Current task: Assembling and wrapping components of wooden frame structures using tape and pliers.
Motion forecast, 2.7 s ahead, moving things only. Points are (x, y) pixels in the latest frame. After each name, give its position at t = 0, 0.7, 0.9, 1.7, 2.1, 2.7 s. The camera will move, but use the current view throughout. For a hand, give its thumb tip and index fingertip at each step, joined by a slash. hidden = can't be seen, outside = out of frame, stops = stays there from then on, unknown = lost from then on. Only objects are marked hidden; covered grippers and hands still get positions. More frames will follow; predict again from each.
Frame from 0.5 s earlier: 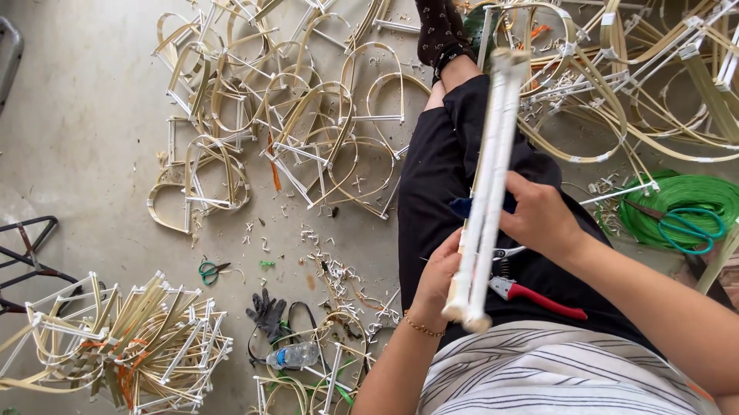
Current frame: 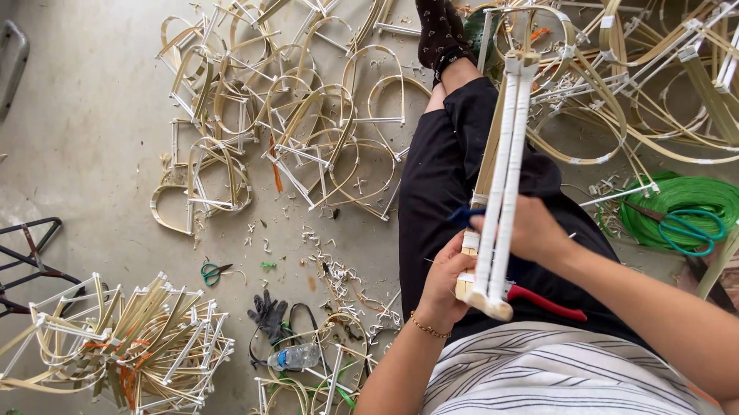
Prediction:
bamboo frame with white taped crossbars: (499, 187) (522, 187) (516, 191) (474, 176) (495, 162) (524, 176)
dark blue cloth: (466, 216) (469, 202) (478, 172) (509, 218) (510, 197) (479, 202)
left hand: (479, 252)/(486, 231) (468, 248)/(477, 227) (471, 256)/(480, 229) (439, 239)/(443, 223) (436, 251)/(432, 219) (480, 253)/(487, 224)
right hand: (475, 225)/(479, 205) (471, 211)/(483, 201) (476, 186)/(484, 166) (497, 196)/(487, 196) (506, 196)/(495, 194) (480, 209)/(508, 174)

